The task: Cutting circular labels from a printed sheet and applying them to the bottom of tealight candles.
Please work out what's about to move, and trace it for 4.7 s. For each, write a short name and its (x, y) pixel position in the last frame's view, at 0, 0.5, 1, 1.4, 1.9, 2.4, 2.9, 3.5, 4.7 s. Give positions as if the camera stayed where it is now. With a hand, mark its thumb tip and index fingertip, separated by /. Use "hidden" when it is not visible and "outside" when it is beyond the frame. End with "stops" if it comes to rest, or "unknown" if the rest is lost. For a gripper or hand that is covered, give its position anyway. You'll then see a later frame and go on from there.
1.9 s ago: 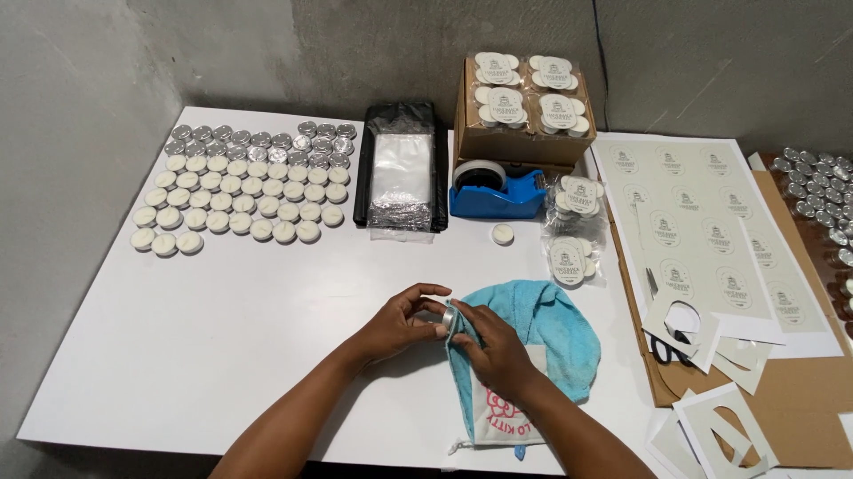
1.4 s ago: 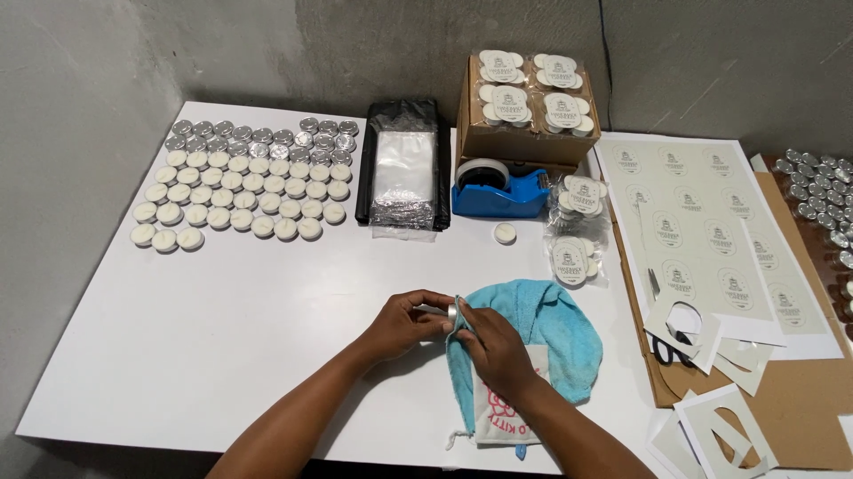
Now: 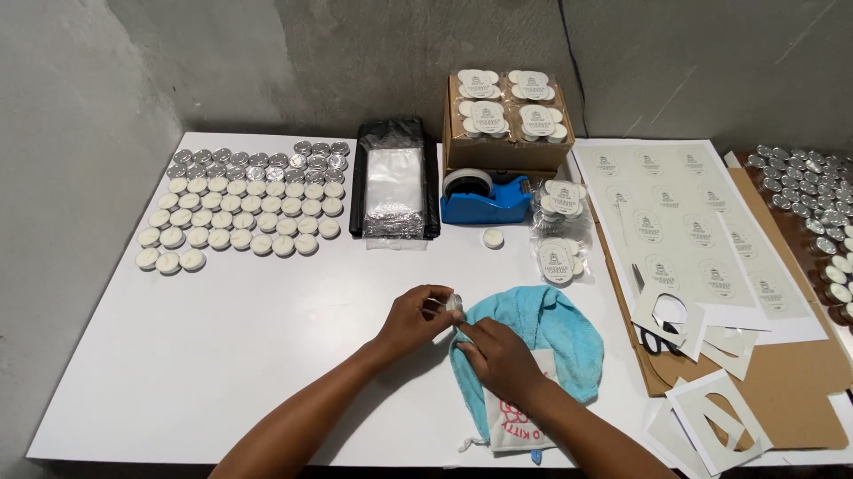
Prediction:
white tealight candle: (453, 306) (463, 249) (473, 237) stops
white tealight candle: (192, 259) (192, 259) (192, 259) (192, 259) (192, 259) (192, 259) (197, 260) (254, 265) (438, 313)
blue Hello Kitty cloth: (532, 358) (558, 364) (560, 362) (555, 360) (548, 345) (540, 327) (544, 329) (551, 349) (528, 345)
left hand: (458, 314)/(454, 295) (466, 257)/(452, 224) (477, 248)/(462, 217) (438, 281)/(431, 253) (313, 266)/(310, 257) (215, 263)/(180, 248) (217, 263)/(187, 257) (268, 269)/(252, 254) (434, 323)/(433, 301)
right hand: (461, 346)/(456, 321) (486, 338)/(486, 315) (486, 336)/(486, 313) (486, 336)/(488, 310) (488, 333)/(488, 313) (487, 333)/(485, 314) (486, 332)/(485, 312) (485, 337)/(485, 310) (460, 323)/(453, 310)

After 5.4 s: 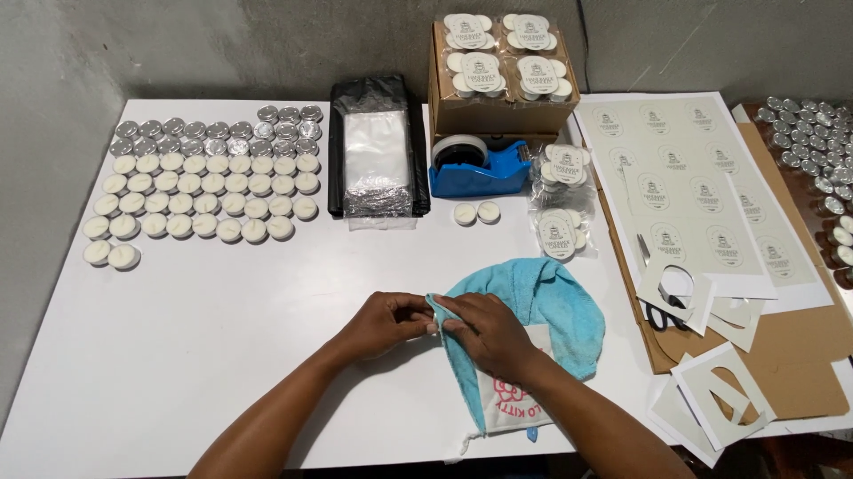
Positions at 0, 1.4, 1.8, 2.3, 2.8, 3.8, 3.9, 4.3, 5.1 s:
white tealight candle: (432, 321) (439, 310) (456, 267) (490, 236) stops
white tealight candle: (124, 257) (124, 257) (124, 257) (124, 257) (124, 257) (121, 255) (118, 257) (132, 260) (383, 263)
blue Hello Kitty cloth: (526, 335) (528, 334) (564, 346) (570, 338) (575, 334) (560, 301) (562, 304) (574, 331) (574, 341)
left hand: (436, 333)/(438, 308) (438, 328)/(436, 300) (456, 281)/(453, 253) (493, 247)/(485, 217) (462, 259)/(454, 235) (142, 254)/(97, 263) (134, 253)/(95, 261) (147, 258)/(110, 259) (387, 275)/(376, 254)
right hand: (445, 319)/(434, 298) (450, 321)/(443, 299) (488, 320)/(482, 300) (490, 314)/(489, 294) (502, 306)/(497, 288) (502, 298)/(498, 289) (504, 300)/(500, 289) (502, 304)/(500, 289) (500, 307)/(494, 289)

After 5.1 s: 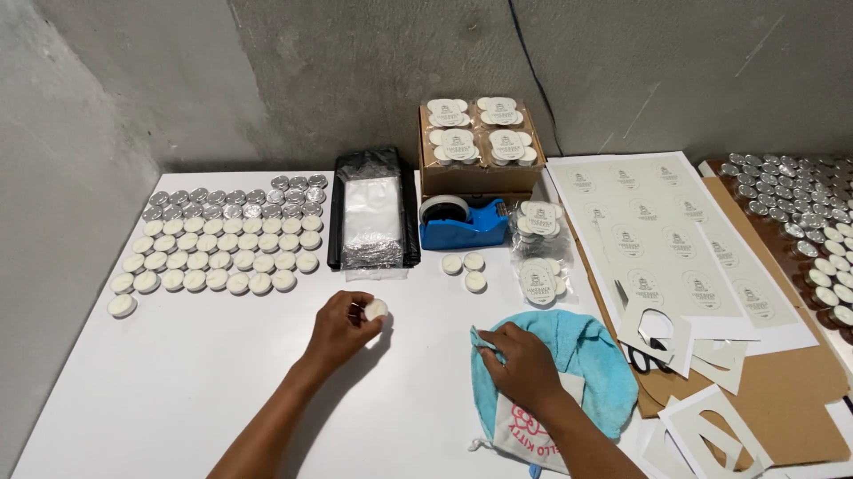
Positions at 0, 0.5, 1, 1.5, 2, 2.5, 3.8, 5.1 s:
white tealight candle: (376, 310) (422, 324) (431, 337) (429, 351) (431, 349) (427, 330) (453, 283) (453, 283)
blue Hello Kitty cloth: (556, 382) (546, 377) (520, 370) (517, 372) (515, 371) (529, 381) (581, 386) (580, 380)
left hand: (378, 321)/(369, 301) (421, 337)/(419, 316) (430, 350)/(432, 333) (430, 359)/(436, 346) (428, 357)/(433, 343) (428, 343)/(423, 318) (417, 290)/(411, 283) (350, 261)/(358, 253)
right hand: (485, 350)/(478, 332) (476, 353)/(469, 333) (458, 356)/(441, 335) (440, 366)/(434, 333) (439, 365)/(435, 327) (457, 369)/(452, 345) (543, 337)/(533, 331) (542, 336)/(532, 327)

